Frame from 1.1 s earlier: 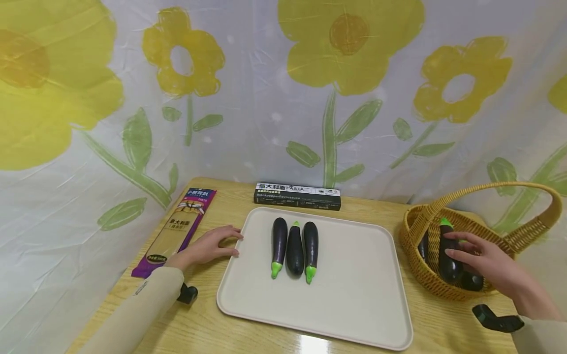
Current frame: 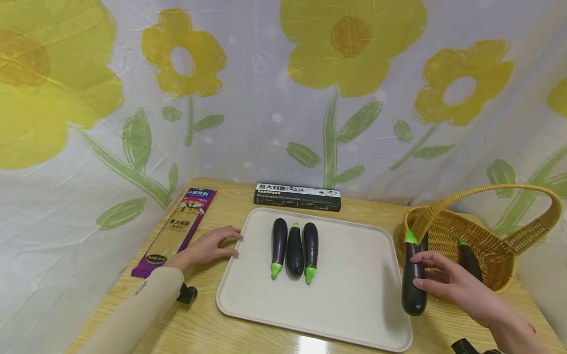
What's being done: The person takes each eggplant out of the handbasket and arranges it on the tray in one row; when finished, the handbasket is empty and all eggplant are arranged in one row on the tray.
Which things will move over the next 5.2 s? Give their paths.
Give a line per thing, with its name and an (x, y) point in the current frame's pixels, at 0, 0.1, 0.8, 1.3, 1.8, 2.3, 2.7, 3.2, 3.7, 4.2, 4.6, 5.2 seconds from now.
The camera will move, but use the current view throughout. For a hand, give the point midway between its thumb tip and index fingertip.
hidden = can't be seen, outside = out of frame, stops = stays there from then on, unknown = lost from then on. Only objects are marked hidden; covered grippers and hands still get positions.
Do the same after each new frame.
dark purple eggplant with green stem: (414, 273) (403, 274) (339, 264) (329, 257) (328, 257) (322, 256) stops
right hand: (403, 266) (392, 266) (327, 256) (320, 249) (320, 252) (316, 252) (316, 252) (325, 257) (363, 255) (428, 241) (446, 226) (428, 227)

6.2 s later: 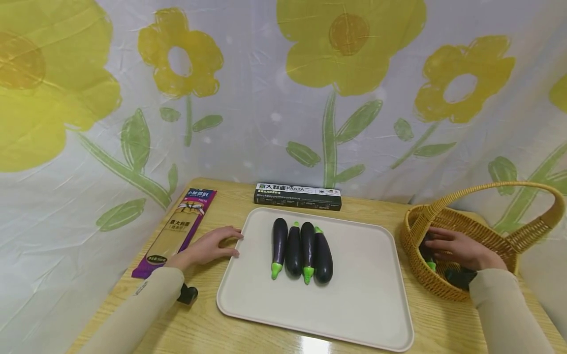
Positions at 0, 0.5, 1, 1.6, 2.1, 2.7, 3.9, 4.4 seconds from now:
dark purple eggplant with green stem: (427, 247) (441, 242) (443, 240) (441, 253) (434, 272) (376, 270) (340, 255) (337, 255)
right hand: (418, 235) (424, 230) (429, 226) (429, 238) (422, 257) (364, 256) (329, 248) (328, 247)

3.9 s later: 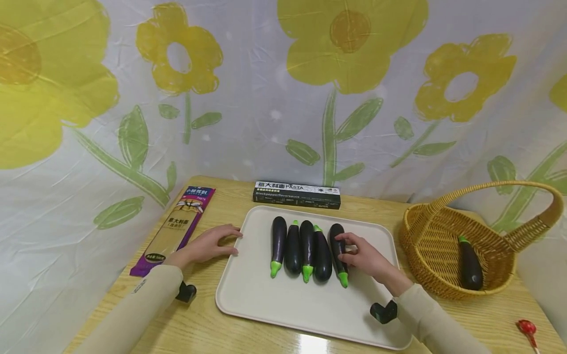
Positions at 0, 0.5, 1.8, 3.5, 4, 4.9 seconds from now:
dark purple eggplant with green stem: (470, 265) (470, 265) (470, 265) hidden hidden (451, 248)
right hand: (329, 246) (328, 246) (378, 255) unknown

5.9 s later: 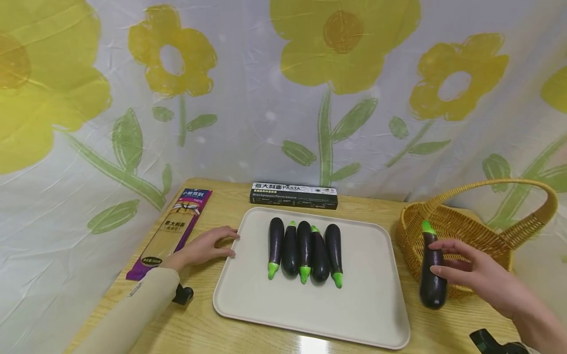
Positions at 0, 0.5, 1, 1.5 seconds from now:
dark purple eggplant with green stem: (432, 266) (394, 265) (361, 265) hidden
right hand: (420, 254) (379, 254) (347, 254) unknown

